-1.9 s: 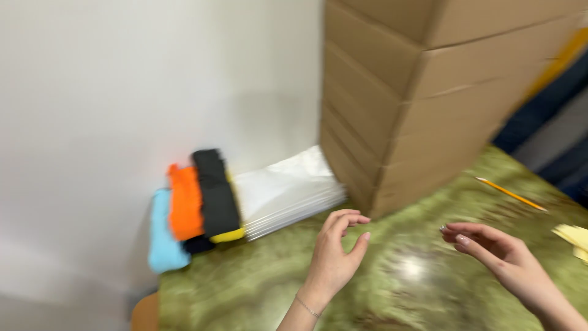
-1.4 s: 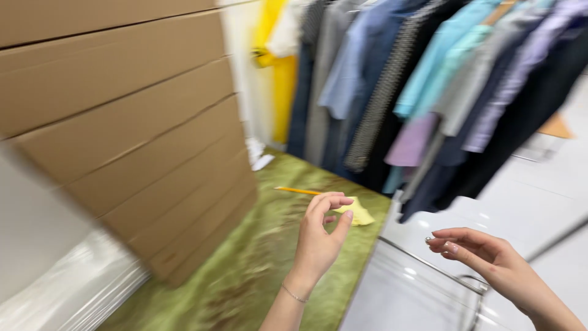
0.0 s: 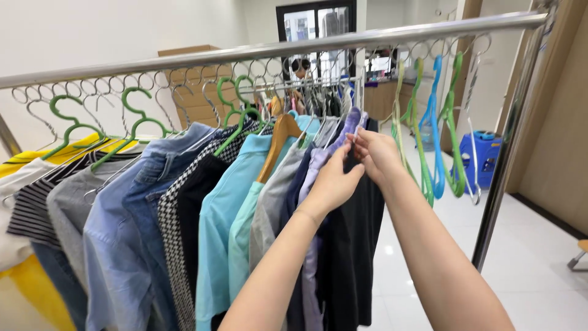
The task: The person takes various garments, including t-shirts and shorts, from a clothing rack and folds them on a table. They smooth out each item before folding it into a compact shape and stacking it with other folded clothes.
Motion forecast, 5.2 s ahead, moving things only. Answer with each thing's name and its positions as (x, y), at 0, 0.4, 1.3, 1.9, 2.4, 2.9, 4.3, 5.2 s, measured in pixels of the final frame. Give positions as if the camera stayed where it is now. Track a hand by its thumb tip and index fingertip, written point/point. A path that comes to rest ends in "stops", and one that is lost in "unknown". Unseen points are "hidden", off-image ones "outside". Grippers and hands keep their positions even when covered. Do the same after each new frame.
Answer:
black printed t-shirt: (354, 244) (381, 231) (375, 282) (360, 253) (375, 308) outside outside hidden
silver wire hanger: (361, 120) (372, 106) (444, 219) (382, 114) (390, 159) hidden hidden hidden
left hand: (364, 167)/(350, 146) (410, 163)/(379, 157) (379, 226)/(361, 239) (354, 211)/(360, 216) (381, 267)/(374, 280) (370, 322)/(366, 328) unknown
right hand: (354, 126)/(360, 129) (368, 105)/(364, 99) (401, 173)/(404, 184) (384, 118)/(386, 125) (406, 296)/(408, 284) outside outside unknown

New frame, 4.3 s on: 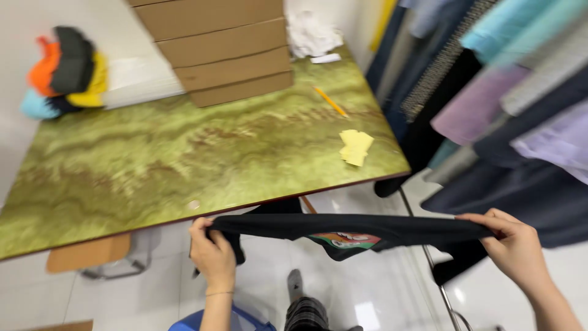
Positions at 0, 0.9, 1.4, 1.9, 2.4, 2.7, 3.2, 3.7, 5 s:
black printed t-shirt: (349, 232) (176, 175) (222, 151) (225, 144) (227, 161) (228, 163) (237, 161) (223, 151) (228, 171)
left hand: (213, 235)/(210, 224) (14, 148)/(20, 145) (138, 117)/(140, 122) (155, 131)/(146, 142) (112, 179)/(102, 186) (110, 159)/(115, 163) (197, 156)/(193, 159) (160, 143)/(153, 146) (167, 158)/(166, 153)

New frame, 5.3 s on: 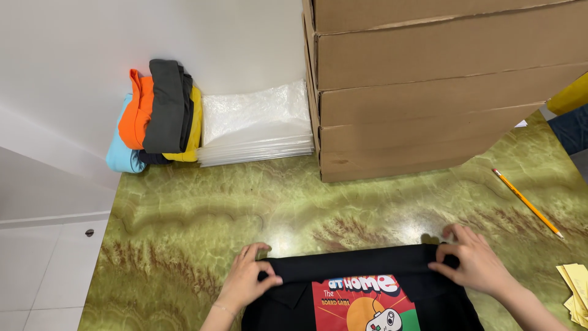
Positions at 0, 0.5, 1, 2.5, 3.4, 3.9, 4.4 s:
black printed t-shirt: (358, 292) (364, 321) (361, 319) (354, 320) (347, 315) outside (433, 309)
left hand: (281, 284)/(272, 280) outside/(272, 321) (275, 282)/(272, 267) (273, 288)/(266, 268) (263, 314)/(267, 300) outside/(267, 322) (420, 284)/(424, 305)
right hand: (432, 269)/(438, 262) (453, 322)/(450, 303) (437, 258)/(431, 240) (425, 264)/(420, 244) (439, 293)/(431, 278) (405, 310)/(395, 290) (376, 311)/(370, 306)

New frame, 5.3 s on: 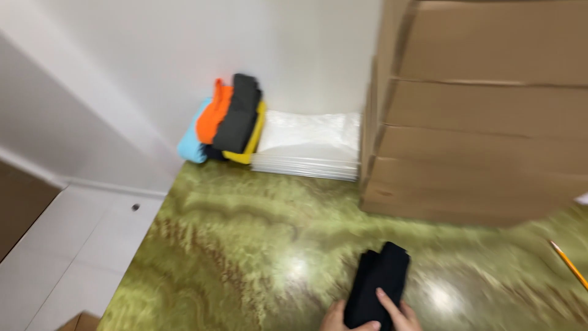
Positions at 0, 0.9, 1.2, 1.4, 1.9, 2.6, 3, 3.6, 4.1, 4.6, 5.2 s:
black printed t-shirt: (379, 285) (149, 157) (181, 113) (206, 119) (196, 104) stops
left hand: (377, 325)/(349, 304) (146, 158)/(159, 161) (174, 110)/(189, 117) (202, 120)/(203, 130) (202, 140)/(194, 128) (366, 215)/(378, 210) outside unknown
right hand: (379, 295)/(380, 294) (264, 187)/(268, 185) (229, 132)/(241, 117) (231, 138)/(242, 122) (248, 153)/(251, 141) outside unknown

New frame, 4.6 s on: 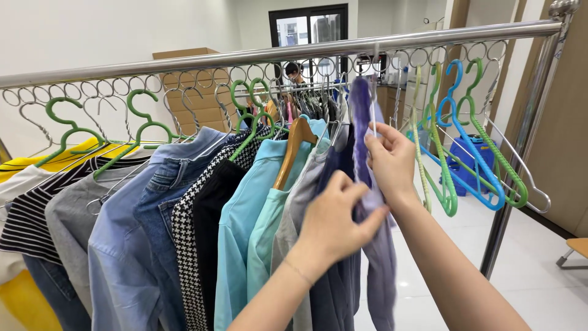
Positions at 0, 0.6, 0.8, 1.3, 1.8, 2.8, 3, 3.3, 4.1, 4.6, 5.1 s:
lavender satin shorts: (375, 211) (374, 285) (385, 291) (395, 310) (420, 330) outside outside outside outside outside hidden
silver wire hanger: (373, 120) (416, 182) (412, 155) (411, 168) (427, 155) hidden hidden hidden hidden hidden hidden
left hand: (381, 216)/(367, 200) (384, 249)/(365, 261) (386, 245)/(362, 261) (383, 277)/(381, 268) (414, 284)/(406, 277) outside outside unknown
right hand: (368, 138)/(368, 126) (409, 161)/(399, 164) (401, 122)/(400, 119) (385, 139)/(389, 141) (391, 160)/(394, 150) (491, 322)/(479, 310) outside outside outside outside unknown

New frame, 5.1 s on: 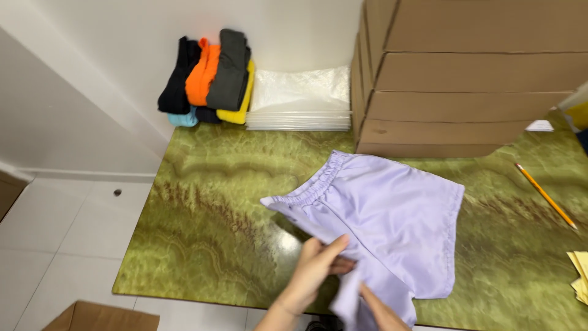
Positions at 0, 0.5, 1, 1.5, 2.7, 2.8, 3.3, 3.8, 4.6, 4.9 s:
lavender satin shorts: (381, 225) (401, 225) (394, 234) (400, 249) (387, 258) (383, 257) (384, 252) (383, 237) (375, 231) (349, 235)
left hand: (348, 239)/(349, 243) (370, 182)/(368, 178) (332, 224)/(323, 222) (327, 245)/(318, 230) (340, 268)/(342, 242) (337, 261)/(339, 235) (360, 305)/(365, 278) (328, 238)/(335, 228) (349, 290)/(374, 279) (306, 287)/(328, 274)
right hand: (350, 330)/(354, 279) (462, 229)/(463, 231) (433, 276)/(439, 268) (456, 261)/(451, 255) (438, 330)/(449, 299) outside/(449, 308) outside/(404, 318) (400, 296)/(398, 290) (410, 283)/(410, 275) (422, 293)/(393, 265)

